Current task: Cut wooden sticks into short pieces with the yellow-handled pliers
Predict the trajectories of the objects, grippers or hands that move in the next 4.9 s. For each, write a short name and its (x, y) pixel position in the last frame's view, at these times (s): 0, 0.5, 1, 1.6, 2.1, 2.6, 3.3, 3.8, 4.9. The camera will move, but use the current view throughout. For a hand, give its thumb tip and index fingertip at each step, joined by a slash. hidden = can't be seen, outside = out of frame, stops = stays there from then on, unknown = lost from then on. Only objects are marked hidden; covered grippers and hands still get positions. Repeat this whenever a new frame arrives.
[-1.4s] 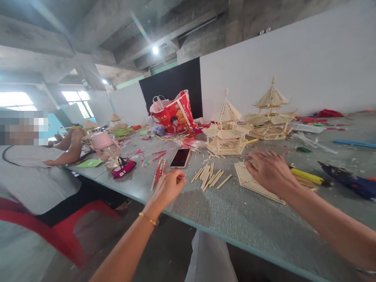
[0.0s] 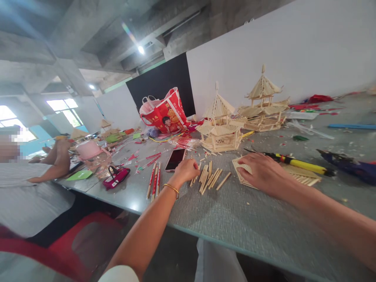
left hand: (196, 172)/(197, 171) (202, 173)/(198, 170) (204, 174)/(200, 171) (204, 174)/(201, 169) (200, 174)/(201, 168) (205, 171)/(202, 170) (208, 173)/(206, 172) (201, 172)/(203, 172) (211, 173)/(209, 172)

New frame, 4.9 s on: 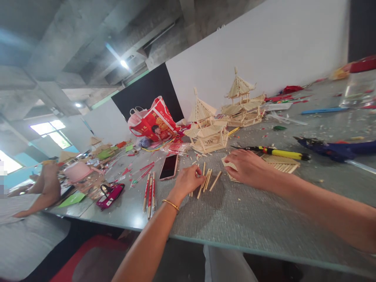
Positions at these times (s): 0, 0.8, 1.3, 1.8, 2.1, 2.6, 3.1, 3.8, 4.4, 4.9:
red plastic chopstick wrapper: hidden hidden hidden hidden hidden (153, 191) (149, 193) (207, 198) (210, 210) (196, 213)
long wooden stick: hidden hidden hidden hidden hidden hidden (148, 193) (209, 191) (218, 189) (223, 163)
long wooden stick: hidden hidden hidden hidden hidden hidden (151, 192) (211, 190) (220, 190) (226, 166)
bunch of short wooden sticks: (203, 180) (204, 179) (207, 177) (204, 173) (194, 181) stops
left hand: (203, 177)/(201, 176) (201, 177)/(201, 175) (215, 180)/(205, 179) (200, 175)/(198, 177) (153, 185)/(150, 189) (155, 194)/(149, 197) (149, 205)/(149, 210) (198, 223)/(203, 235) (200, 222)/(203, 230) (177, 256)/(182, 257)
right hand: (226, 166)/(226, 165) (226, 166)/(226, 166) (226, 166)/(226, 165) (227, 166)/(227, 166) (226, 166)/(225, 166) (226, 168)/(225, 170) (225, 168)/(224, 172) (206, 184)/(218, 194) (225, 152)/(226, 160) (236, 139)/(238, 143)

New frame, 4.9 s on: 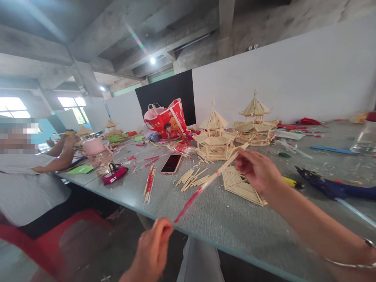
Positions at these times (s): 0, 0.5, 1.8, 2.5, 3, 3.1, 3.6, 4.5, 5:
long wooden stick: (222, 168) (220, 176) (208, 173) (210, 162) (227, 154) (225, 154) (213, 155) (208, 153) (207, 150)
long wooden stick: (223, 169) (221, 178) (219, 194) (205, 197) stops
left hand: (164, 232)/(168, 235) (144, 227)/(147, 224) (203, 180)/(204, 182) (204, 174)/(204, 177) (227, 172)/(222, 177) (225, 170)/(221, 174) (217, 171)/(215, 175) (218, 170)/(216, 173) (217, 164)/(217, 164)
right hand: (238, 150)/(239, 154) (228, 156)/(233, 164) (220, 171)/(222, 168) (220, 172)/(221, 170) (221, 162)/(224, 169) (222, 160)/(224, 167) (226, 155)/(230, 164) (224, 170)/(222, 173) (214, 175)/(220, 184)

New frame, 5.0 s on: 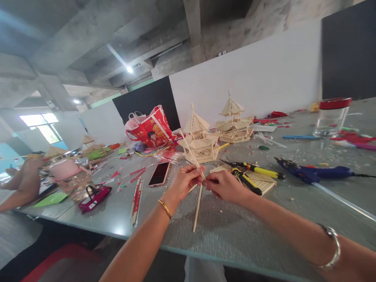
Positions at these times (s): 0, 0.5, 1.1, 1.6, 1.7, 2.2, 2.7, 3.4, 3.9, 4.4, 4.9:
long wooden stick: (193, 157) (199, 160) (194, 173) (191, 169) (189, 169) (190, 166) (198, 180) (193, 159) (197, 160) (198, 161) (189, 164)
short wooden stick: (201, 174) (201, 178) (202, 189) hidden hidden hidden hidden (200, 174) (203, 178) (202, 178) (201, 175)
left hand: (204, 171)/(205, 170) (205, 176)/(202, 178) (204, 182)/(202, 186) (197, 175)/(195, 177) (196, 175)/(194, 176) (196, 175)/(193, 176) (203, 184)/(198, 187) (204, 174)/(203, 178) (205, 173)/(201, 179) (206, 176)/(201, 183) (199, 168)/(197, 170)
right hand: (204, 182)/(211, 191) (196, 189)/(203, 199) (199, 189)/(201, 199) (201, 190)/(200, 197) (201, 189)/(199, 197) (200, 185)/(199, 193) (200, 184)/(200, 192) (201, 187)/(205, 195) (221, 165)/(223, 171) (221, 170)/(220, 174) (210, 182)/(208, 183)

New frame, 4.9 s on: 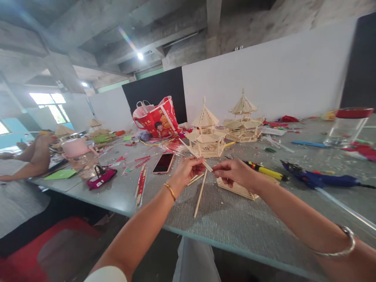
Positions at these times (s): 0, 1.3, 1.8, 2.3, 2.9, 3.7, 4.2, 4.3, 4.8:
long wooden stick: (196, 155) (200, 154) (197, 152) (209, 153) (205, 151) (207, 152) (195, 151) (198, 154) (199, 155)
left hand: (205, 159)/(203, 162) (208, 159)/(207, 162) (208, 159)/(205, 163) (213, 167)/(209, 172) (211, 168)/(210, 172) (210, 169)/(208, 173) (206, 159)/(204, 161) (208, 161)/(205, 162) (211, 166)/(207, 166)
right hand: (214, 174)/(212, 174) (209, 172)/(213, 176) (217, 166)/(214, 171) (224, 159)/(222, 167) (224, 160)/(222, 167) (221, 160)/(222, 169) (215, 165)/(217, 172) (212, 167)/(215, 175) (208, 176)/(212, 182)

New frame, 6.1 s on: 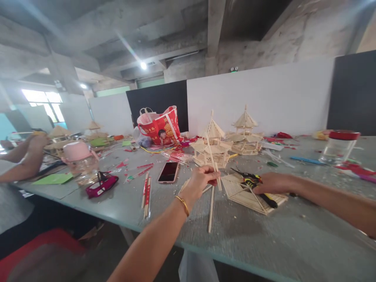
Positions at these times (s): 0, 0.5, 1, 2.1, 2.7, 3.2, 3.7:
yellow-handled pliers: (254, 182) (254, 189) (254, 200) (254, 207) (249, 210) (249, 210) (248, 204)
long wooden stick: (214, 163) (213, 164) (205, 178) (213, 185) (214, 185) (218, 179) hidden
short wooden stick: (219, 182) (216, 183) (199, 203) (206, 209) (204, 207) hidden hidden
left hand: (224, 172)/(218, 177) (224, 174)/(216, 179) (208, 197)/(202, 197) (217, 204)/(209, 203) (219, 201)/(210, 203) (210, 192)/(210, 202) unknown

